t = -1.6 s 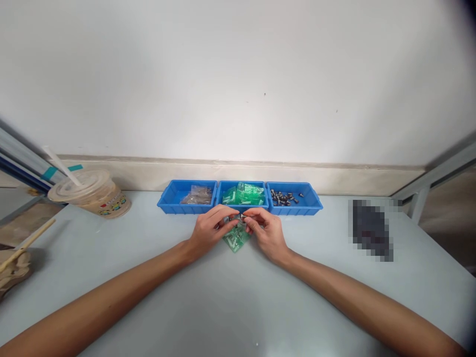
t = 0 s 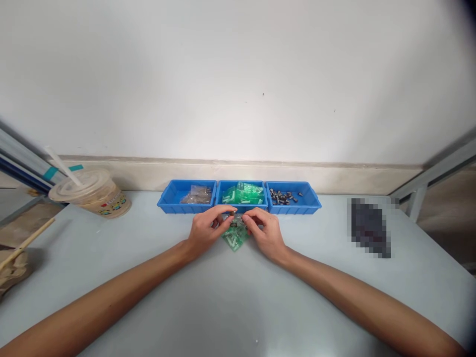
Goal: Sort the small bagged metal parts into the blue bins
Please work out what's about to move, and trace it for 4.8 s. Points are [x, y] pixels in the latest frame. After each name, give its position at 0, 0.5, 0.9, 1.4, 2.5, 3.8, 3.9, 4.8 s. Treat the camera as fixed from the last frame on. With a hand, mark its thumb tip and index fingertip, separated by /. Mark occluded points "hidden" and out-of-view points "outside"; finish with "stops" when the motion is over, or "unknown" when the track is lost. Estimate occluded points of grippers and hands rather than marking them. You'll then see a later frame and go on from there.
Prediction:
left hand: [232, 216]/[235, 211] [230, 218]/[234, 211] [231, 220]/[235, 213] [232, 218]/[232, 221] [234, 220]/[237, 218] stops
right hand: [245, 215]/[243, 223] [240, 224]/[235, 219] [240, 223]/[236, 220] [243, 223]/[240, 220] [242, 222]/[240, 220] [243, 221]/[241, 222] stops

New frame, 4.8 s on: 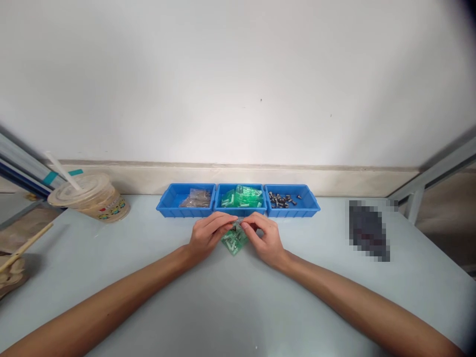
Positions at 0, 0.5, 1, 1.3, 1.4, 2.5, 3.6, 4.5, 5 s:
small dark metal part: hidden hidden hidden hidden hidden [272, 195] [239, 218] stops
right hand: [244, 223]/[240, 228] [239, 229]/[234, 225] [242, 226]/[236, 225] [243, 225]/[236, 224] [243, 226]/[239, 225] [274, 194]/[274, 197] [240, 224]/[239, 220] stops

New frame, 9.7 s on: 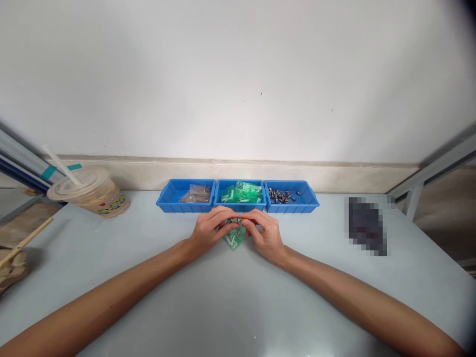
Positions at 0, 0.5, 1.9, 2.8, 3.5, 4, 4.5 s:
left hand: [236, 224]/[237, 217] [236, 222]/[237, 218] [233, 220]/[234, 225] [227, 212]/[230, 213] [228, 215]/[233, 211] [234, 218]/[237, 214] [233, 219]/[236, 216]
right hand: [244, 219]/[238, 222] [244, 220]/[240, 222] [241, 224]/[237, 222] [250, 214]/[247, 214] [239, 219]/[238, 217] stops

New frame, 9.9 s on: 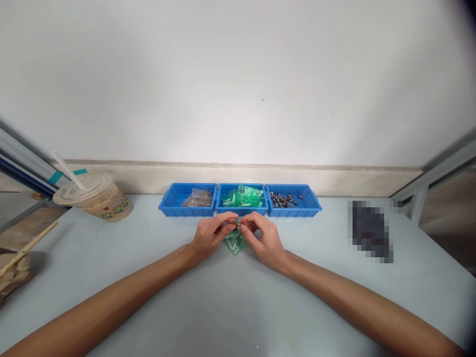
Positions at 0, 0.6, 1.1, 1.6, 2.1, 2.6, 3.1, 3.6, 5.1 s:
small green plastic bag: [236, 241] [236, 241] [237, 240] [239, 239] [239, 231] [236, 222] [238, 219] [238, 221] [237, 226]
left hand: [232, 226]/[237, 218] [225, 217]/[230, 212] [240, 226]/[241, 228] [238, 225]/[241, 228] [233, 220]/[242, 220] [233, 221]/[231, 221] [234, 222]/[236, 221] [235, 222]/[235, 222] [233, 223]/[233, 225]
right hand: [244, 225]/[241, 229] [253, 216]/[254, 218] [236, 243]/[247, 236] [249, 242]/[255, 244] [252, 234]/[253, 239] [249, 223]/[242, 223] stops

